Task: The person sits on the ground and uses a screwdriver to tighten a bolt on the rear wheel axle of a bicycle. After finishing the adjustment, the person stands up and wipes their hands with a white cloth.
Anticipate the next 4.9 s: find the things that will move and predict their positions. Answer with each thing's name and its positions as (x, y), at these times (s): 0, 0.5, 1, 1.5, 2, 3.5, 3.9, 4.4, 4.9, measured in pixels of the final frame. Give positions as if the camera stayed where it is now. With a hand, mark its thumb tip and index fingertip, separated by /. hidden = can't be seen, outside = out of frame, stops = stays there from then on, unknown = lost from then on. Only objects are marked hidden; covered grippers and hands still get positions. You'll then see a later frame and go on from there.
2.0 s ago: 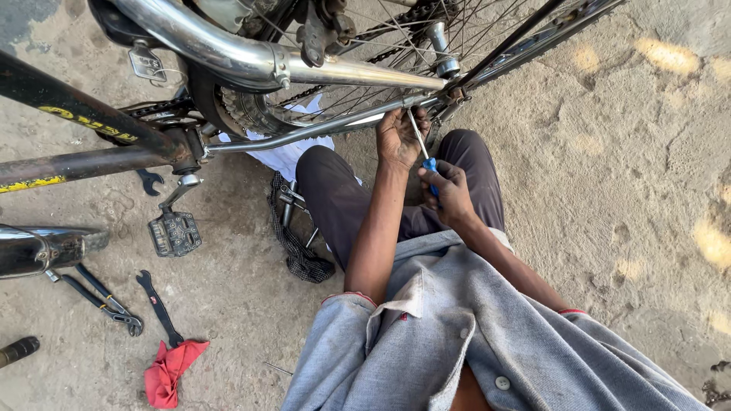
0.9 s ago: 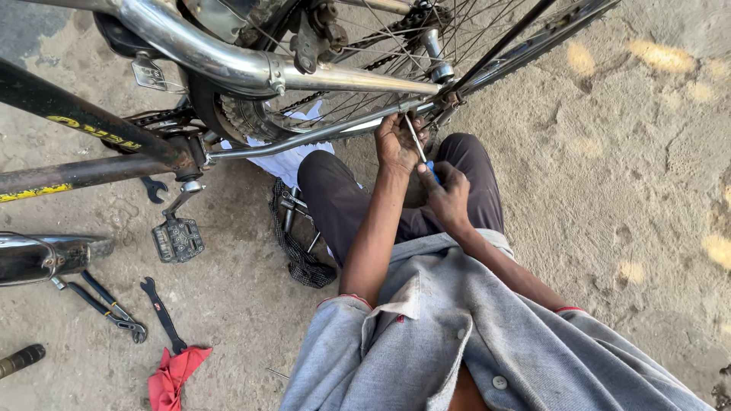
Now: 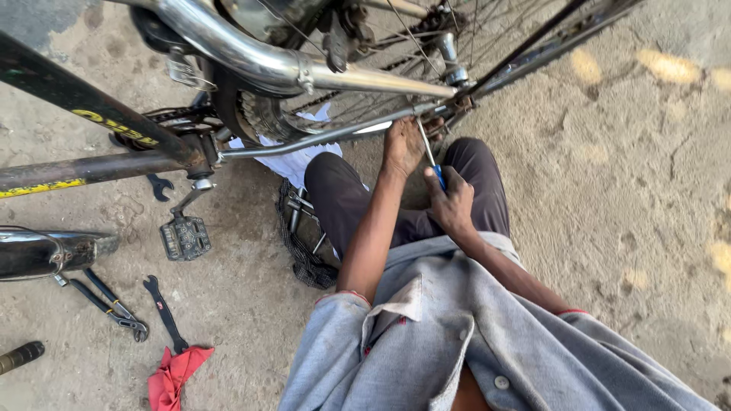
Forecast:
right hand: (428, 170)/(434, 179) (431, 167)/(439, 177) (435, 165)/(443, 167) (430, 166)/(443, 167) (429, 166)/(438, 169) (428, 163)/(432, 175) (440, 157)/(423, 175) (433, 161)/(427, 173) (431, 159)/(431, 174)

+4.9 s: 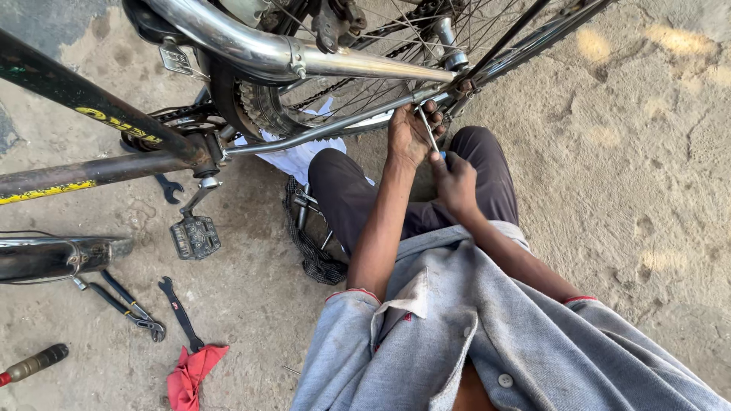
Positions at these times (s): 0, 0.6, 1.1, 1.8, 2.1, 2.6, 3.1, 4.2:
right hand: (435, 154)/(436, 169) (437, 154)/(428, 167) (431, 155)/(440, 162) (434, 158)/(443, 160) (447, 145)/(426, 166) (445, 157)/(435, 162) (447, 147)/(431, 165) (441, 158)/(433, 164)

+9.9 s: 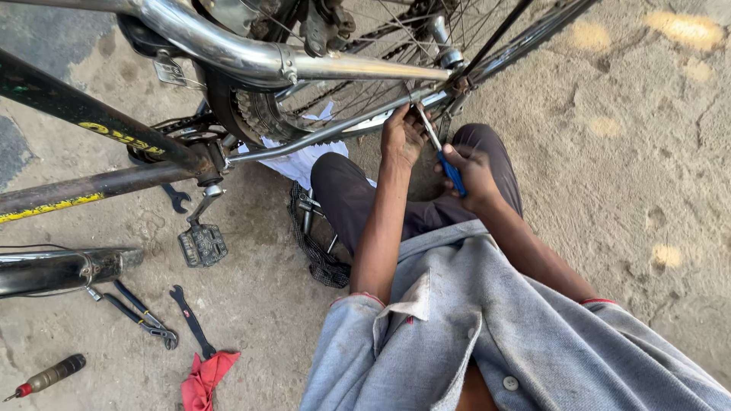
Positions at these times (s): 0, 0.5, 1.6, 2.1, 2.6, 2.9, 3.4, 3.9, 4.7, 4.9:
right hand: (450, 146)/(441, 156) (458, 147)/(441, 152) (459, 142)/(448, 148) (449, 158)/(449, 152) (448, 151)/(443, 159) (449, 151)/(442, 154) (451, 152)/(446, 158) (464, 151)/(446, 150) (461, 143)/(452, 153) (455, 148)/(456, 145)

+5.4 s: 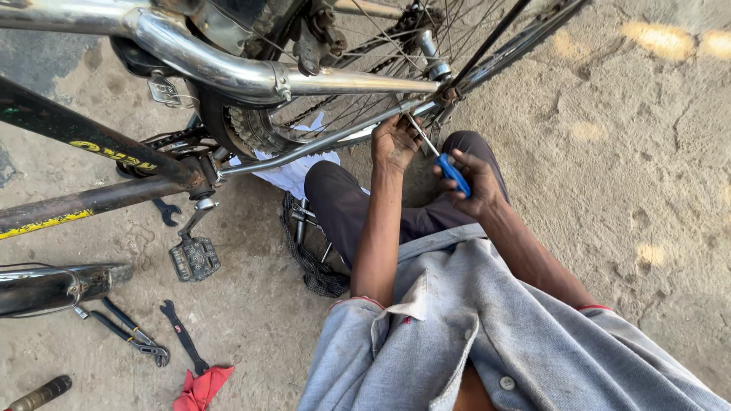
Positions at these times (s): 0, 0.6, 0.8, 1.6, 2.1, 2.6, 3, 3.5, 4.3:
right hand: (451, 151)/(445, 157) (444, 153)/(446, 151) (446, 149)/(435, 159) (447, 155)/(442, 156) (439, 162)/(439, 147) (443, 160)/(439, 161) (433, 162)/(445, 147) (430, 165)/(436, 158) (433, 156)/(424, 171)

